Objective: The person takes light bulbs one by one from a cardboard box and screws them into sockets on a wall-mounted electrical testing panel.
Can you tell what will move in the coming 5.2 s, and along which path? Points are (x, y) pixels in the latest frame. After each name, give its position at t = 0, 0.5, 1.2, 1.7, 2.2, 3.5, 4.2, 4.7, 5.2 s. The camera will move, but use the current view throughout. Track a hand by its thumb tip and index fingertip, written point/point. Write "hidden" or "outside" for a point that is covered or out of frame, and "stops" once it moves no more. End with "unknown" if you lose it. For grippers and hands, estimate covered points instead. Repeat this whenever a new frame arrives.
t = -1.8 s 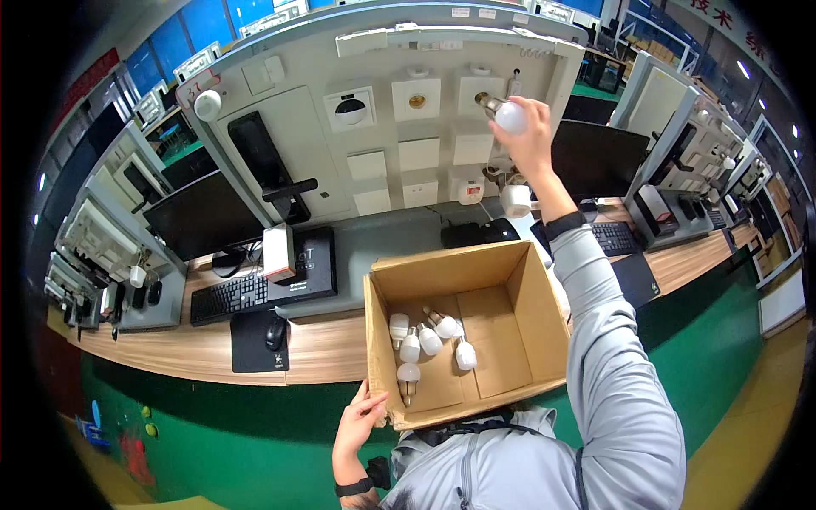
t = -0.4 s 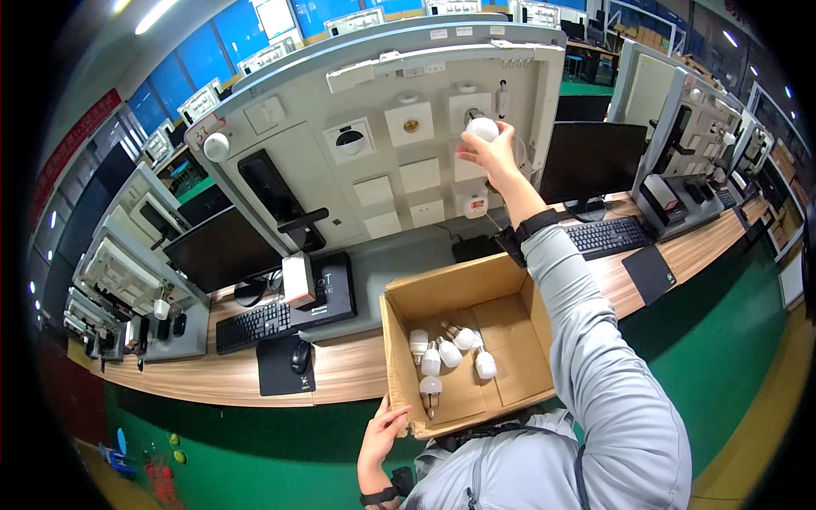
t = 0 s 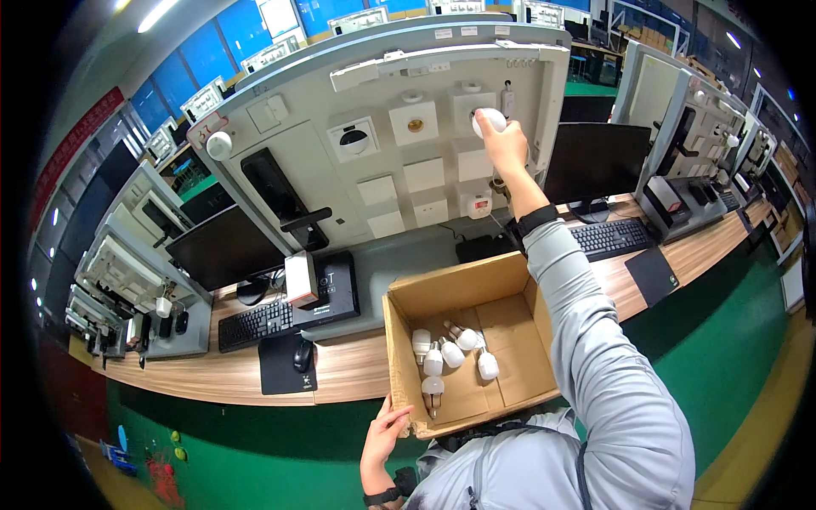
round white bulb with chrome neck: (465, 338) (465, 338) (465, 338) (465, 338) (465, 338) (465, 338) (465, 338) (465, 338) (456, 320)
right hand: (479, 113)/(501, 130) (499, 114)/(477, 130) (475, 143)/(496, 116) (499, 114)/(471, 135) (472, 128)/(502, 126) (491, 114)/(498, 132) (472, 131)/(508, 122) (474, 137)/(501, 116) (450, 333)/(449, 328)

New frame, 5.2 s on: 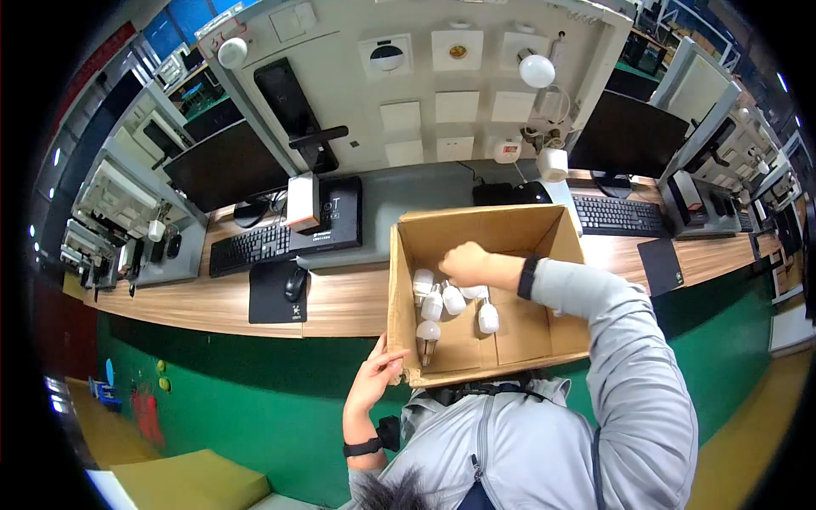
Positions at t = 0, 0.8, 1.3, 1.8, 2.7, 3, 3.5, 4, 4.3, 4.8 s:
open cardboard box: (487, 296) (485, 296) (482, 295) (477, 296) stops
round white bulb with chrome neck: (465, 265) (452, 224) (485, 97) (464, 74) (459, 72) (468, 69) (460, 68) stops
right hand: (456, 278)/(455, 273) (458, 195)/(440, 208) (480, 109)/(501, 92) (456, 86)/(481, 70) (440, 89)/(476, 60) (457, 58)/(481, 77) (474, 46)/(465, 57) (457, 57)/(484, 61) (481, 56)/(456, 66) (452, 79)/(482, 52)

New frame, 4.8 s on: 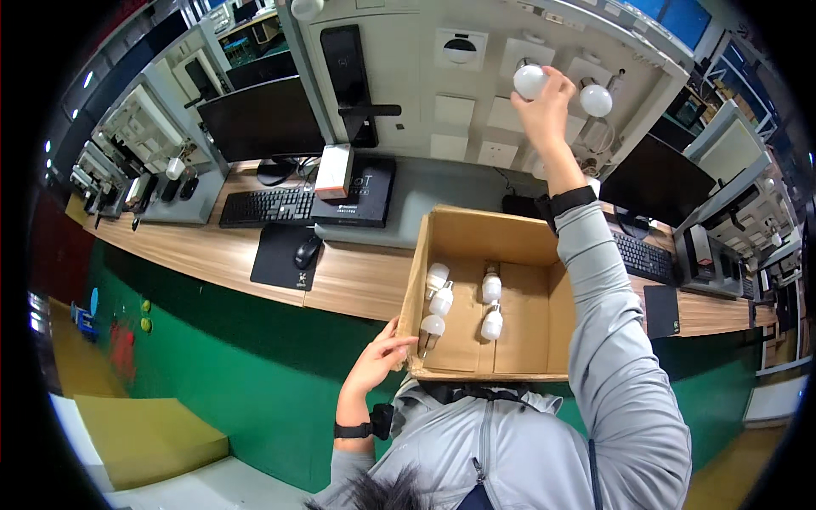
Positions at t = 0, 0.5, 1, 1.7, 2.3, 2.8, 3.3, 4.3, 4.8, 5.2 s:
open cardboard box: (492, 296) (492, 297) (488, 299) (490, 298) (493, 302) (496, 300) (505, 303) (390, 346) (255, 408) (196, 378)
left hand: (406, 354)/(416, 339) (404, 354)/(415, 339) (409, 351)/(419, 336) (410, 349)/(420, 337) (402, 351)/(412, 338) (408, 353)/(407, 323) (405, 342)/(400, 336) (303, 408)/(311, 414) (241, 473)/(242, 468) (210, 452)/(214, 456)
right hand: (517, 86)/(550, 69) (548, 66)/(511, 94) (517, 70)/(545, 67) (514, 73)/(553, 90) (547, 75)/(512, 78) (580, 91)/(528, 116) (643, 317)/(635, 321) (494, 373)/(496, 374) (314, 396)/(328, 395) (228, 342)/(239, 337)

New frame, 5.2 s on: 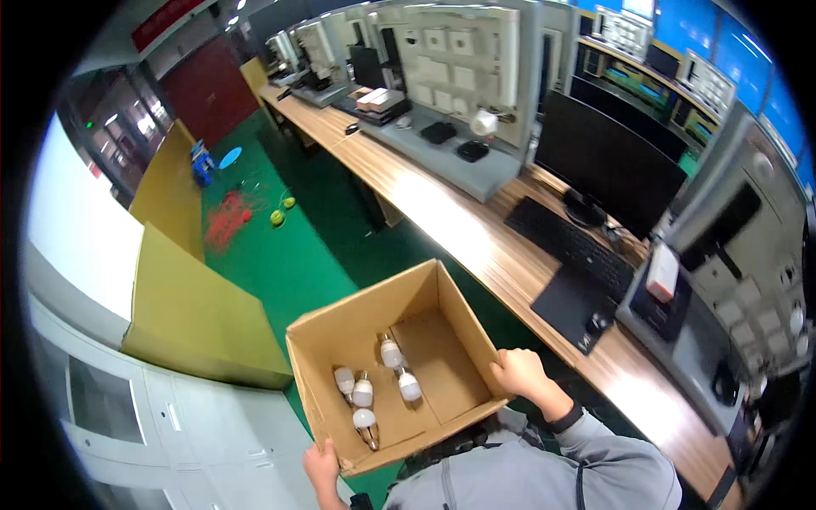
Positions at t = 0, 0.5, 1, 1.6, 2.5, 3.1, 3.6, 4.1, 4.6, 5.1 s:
open cardboard box: (393, 367) (389, 230) (393, 177) (392, 158) stops
white cylindrical LED bulb: (390, 353) (390, 353) (390, 353) (390, 353) (410, 201) (420, 140) (473, 51) (460, 51) (473, 57) (464, 53)
left hand: (330, 443)/(326, 447) (312, 274)/(307, 287) (333, 183)/(328, 191) (342, 150)/(339, 156) stops
right hand: (492, 365)/(505, 365) (471, 240)/(486, 246) (448, 213)/(460, 222) (419, 192)/(423, 214) (404, 168)/(416, 171) (408, 112)/(409, 117) (459, 54)/(466, 42) (456, 54)/(470, 49) (486, 58)/(475, 59) (453, 52)/(474, 53)

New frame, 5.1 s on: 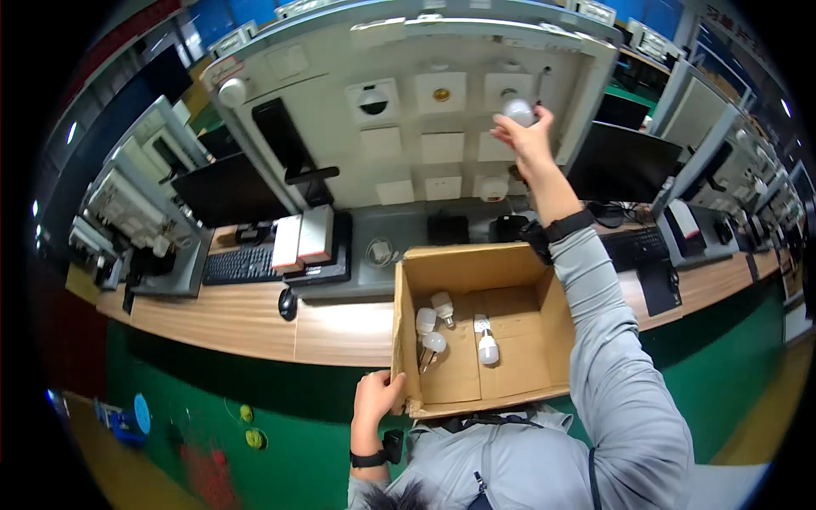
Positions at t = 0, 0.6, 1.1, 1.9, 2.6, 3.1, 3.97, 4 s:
right hand: (500, 114)/(522, 107) (536, 97)/(512, 124) (501, 109)/(525, 94) (521, 96)/(508, 126) (498, 120)/(526, 100) (520, 94)/(514, 117) (497, 117)/(528, 99) (498, 116)/(529, 101)

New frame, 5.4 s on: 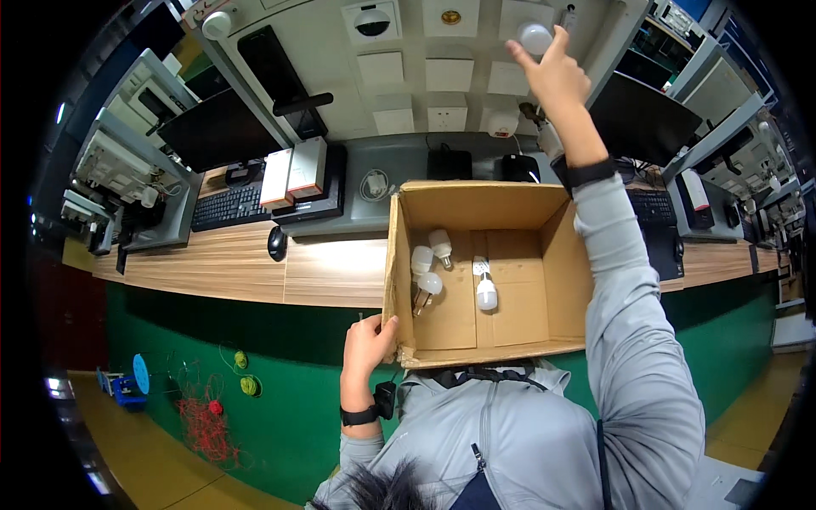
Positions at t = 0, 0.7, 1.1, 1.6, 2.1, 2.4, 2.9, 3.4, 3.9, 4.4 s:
open cardboard box: (490, 274) (489, 270) (490, 271) (479, 274) (415, 281) (394, 281) stops
round white bulb with chrome neck: (428, 286) (437, 288) (470, 92) (466, 32) (459, 37) (452, 30) (448, 32) (471, 35) (449, 30) (456, 27)
left hand: (395, 320)/(386, 328) (398, 318)/(388, 327) (398, 320)/(388, 328) (398, 317)/(390, 324) (334, 321)/(328, 327) (306, 317)/(303, 323) stops
right hand: (508, 50)/(554, 42) (446, 297)/(426, 278) (473, 118)/(484, 76) (466, 55)/(478, 23) (458, 53)/(495, 36) (463, 50)/(484, 25) (451, 42)/(492, 33) (510, 24)/(482, 41) (453, 50)/(489, 28) (449, 32)/(512, 33)

